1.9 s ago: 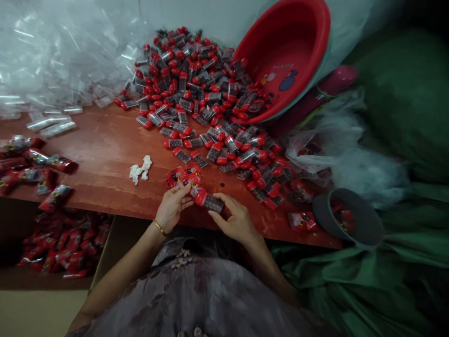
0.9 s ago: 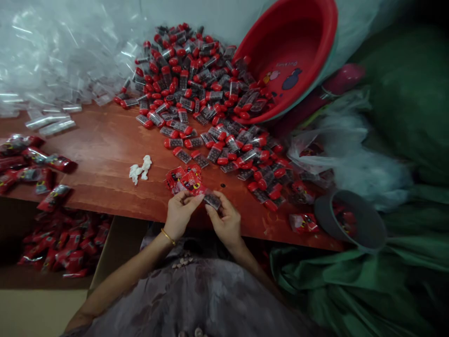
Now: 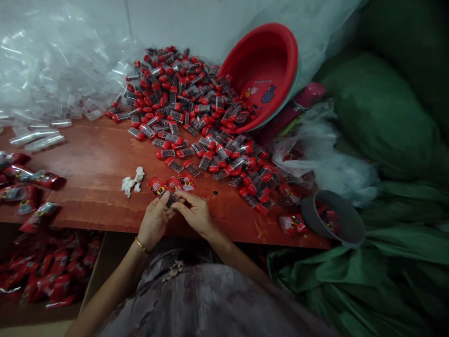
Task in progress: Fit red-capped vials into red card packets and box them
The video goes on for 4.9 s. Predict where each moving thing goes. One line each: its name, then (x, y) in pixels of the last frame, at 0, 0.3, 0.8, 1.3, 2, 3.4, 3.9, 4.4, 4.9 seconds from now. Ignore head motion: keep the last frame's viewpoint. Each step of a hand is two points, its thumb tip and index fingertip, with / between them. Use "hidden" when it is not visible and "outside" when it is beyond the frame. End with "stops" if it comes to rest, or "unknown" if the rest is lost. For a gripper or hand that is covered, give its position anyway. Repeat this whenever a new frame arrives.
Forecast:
red-capped vial: (169, 197) (172, 201) (151, 192) hidden hidden hidden hidden hidden hidden
red cartoon packet: (160, 188) (169, 190) (150, 189) (61, 190) stops
red cartoon packet: hidden hidden hidden hidden (179, 193) (202, 205) (215, 207) (205, 202) (204, 206)
left hand: (171, 192)/(176, 197) (174, 196)/(177, 199) (158, 193)/(162, 198) unknown
right hand: (173, 202)/(172, 195) (174, 212)/(174, 193) (191, 196)/(190, 186) (212, 203)/(212, 194) (213, 206)/(211, 201) (216, 191)/(231, 187) (219, 194)/(217, 190) (226, 174)/(225, 171) (222, 177)/(222, 172)

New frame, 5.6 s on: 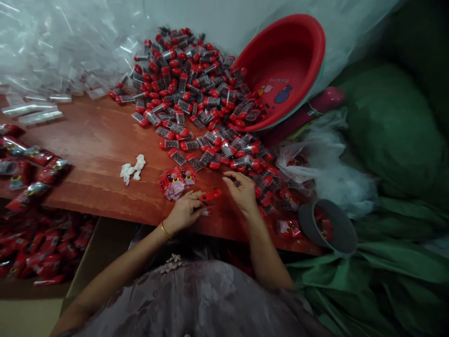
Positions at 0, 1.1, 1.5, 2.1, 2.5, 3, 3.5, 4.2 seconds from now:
red-capped vial: (212, 195) hidden hidden (214, 192) (215, 208) (208, 212) (205, 215) (207, 203)
red cartoon packet: (203, 203) hidden hidden (207, 203) (195, 191) (193, 193) (193, 197) (196, 188)
left hand: (207, 209)/(214, 211) (205, 207)/(210, 208) (203, 207)/(208, 207) (209, 205)/(208, 210) (195, 187)/(192, 190) (196, 190)/(192, 195) (199, 195)/(196, 200) (205, 198)/(202, 198)
right hand: (224, 178)/(222, 176) (193, 184)/(188, 181) (192, 184)/(191, 183) (216, 190)/(210, 187) (217, 210)/(212, 204) (207, 214)/(203, 208) (205, 215)/(201, 211) (205, 203)/(207, 202)

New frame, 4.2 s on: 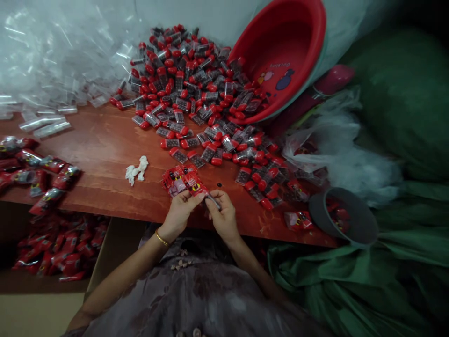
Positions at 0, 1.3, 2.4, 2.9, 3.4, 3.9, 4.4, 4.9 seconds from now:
red-capped vial: (209, 198) (194, 193) hidden hidden hidden hidden hidden hidden
red cartoon packet: (196, 184) (182, 179) (55, 185) (63, 189) stops
red-capped vial: hidden hidden hidden (221, 177) (226, 180) (226, 180) (222, 187) (216, 208)
red cartoon packet: hidden hidden hidden (181, 181) (187, 176) (194, 181) (192, 182) (199, 193)
left hand: (206, 194)/(203, 194) (192, 187)/(197, 192) (43, 183)/(79, 174) (178, 181)/(179, 176) (188, 184)/(185, 172) (194, 181)/(191, 181) (190, 178)/(189, 180) (199, 187)/(198, 188)
right hand: (207, 199)/(210, 197) (197, 196)/(198, 195) (224, 173)/(233, 165) (213, 185)/(217, 177) (193, 179)/(189, 185) (202, 183)/(196, 189) (227, 192)/(223, 185) (221, 208)/(215, 206)

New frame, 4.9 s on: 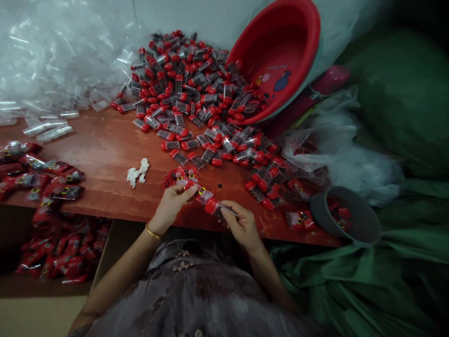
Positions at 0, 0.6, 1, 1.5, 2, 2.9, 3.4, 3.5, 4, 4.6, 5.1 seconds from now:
red-capped vial: (217, 209) (207, 206) (200, 194) (193, 192) hidden hidden hidden hidden hidden hidden hidden
red cartoon packet: (200, 194) (199, 191) (190, 183) (183, 187) (80, 190) stops
red-capped vial: hidden hidden (255, 190) (255, 190) (236, 179) (227, 175) (223, 173) (225, 174) (210, 204) (208, 190) (201, 191)
red cartoon packet: hidden hidden hidden hidden hidden (185, 179) (191, 182) (192, 180) (195, 187) (194, 180) (189, 180)
left hand: (199, 188)/(198, 189) (204, 197)/(202, 193) (198, 188)/(197, 191) (195, 194)/(194, 196) (143, 173)/(144, 170) (189, 183)/(185, 175) (188, 178)/(183, 182) (187, 176)/(183, 181) (192, 182)/(189, 184) (201, 189)/(194, 184) (194, 183)/(197, 190)
right hand: (222, 209)/(216, 207) (213, 204)/(206, 203) (208, 200)/(203, 200) (191, 193)/(199, 196) (226, 189)/(228, 181) (195, 177)/(190, 185) (214, 177)/(213, 171) (226, 175)/(230, 170) (211, 206)/(213, 205) (206, 192)/(206, 193) (198, 194)/(199, 195)

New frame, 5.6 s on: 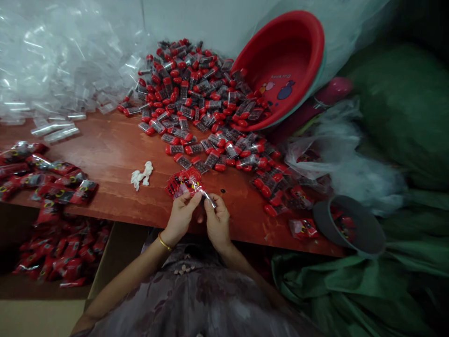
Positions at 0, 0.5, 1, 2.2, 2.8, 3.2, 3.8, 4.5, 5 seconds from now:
red-capped vial: (206, 197) (209, 200) (209, 199) (215, 194) hidden hidden hidden hidden hidden
red cartoon packet: (194, 183) (196, 186) (200, 186) (209, 188) (218, 198) (218, 198) (219, 202) (200, 204) (52, 194)
left hand: (201, 193)/(203, 199) (207, 201)/(207, 208) (213, 198)/(208, 201) (212, 196)/(211, 197) (217, 207)/(218, 197) (218, 206)/(219, 200) (215, 207)/(217, 200) (204, 212)/(205, 208) (49, 185)/(61, 202)
right hand: (206, 198)/(204, 200) (208, 199)/(206, 200) (208, 204)/(203, 203) (217, 201)/(214, 192) (222, 206)/(217, 200) (224, 205)/(219, 202) (223, 205)/(218, 208) (244, 197)/(246, 189) (233, 174)/(244, 165)

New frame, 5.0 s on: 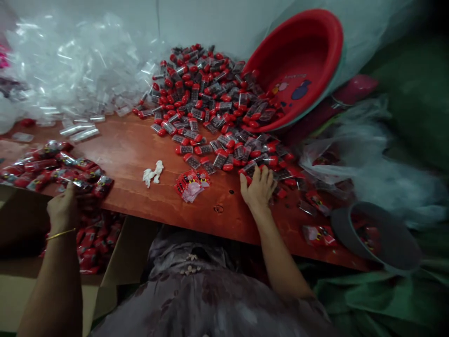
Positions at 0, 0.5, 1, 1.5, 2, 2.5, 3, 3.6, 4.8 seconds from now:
red cartoon packet: hidden (195, 184) (198, 182) (200, 183) (203, 191) (218, 208) (220, 209) stops
red-capped vial: (248, 175) (235, 183) (230, 186) (254, 194) stops
left hand: (74, 178)/(83, 194) (190, 182)/(188, 173) (192, 183)/(193, 176) (203, 190)/(201, 190) (203, 187)/(196, 192) (222, 206)/(216, 207) (226, 211)/(220, 207) stops
right hand: (242, 176)/(254, 167) (235, 178)/(240, 170) (221, 186)/(219, 179) (205, 188)/(200, 195) (264, 204)/(266, 199) (276, 222)/(274, 221) (309, 214)/(310, 198) (308, 202)/(311, 196) (299, 233)/(296, 233)

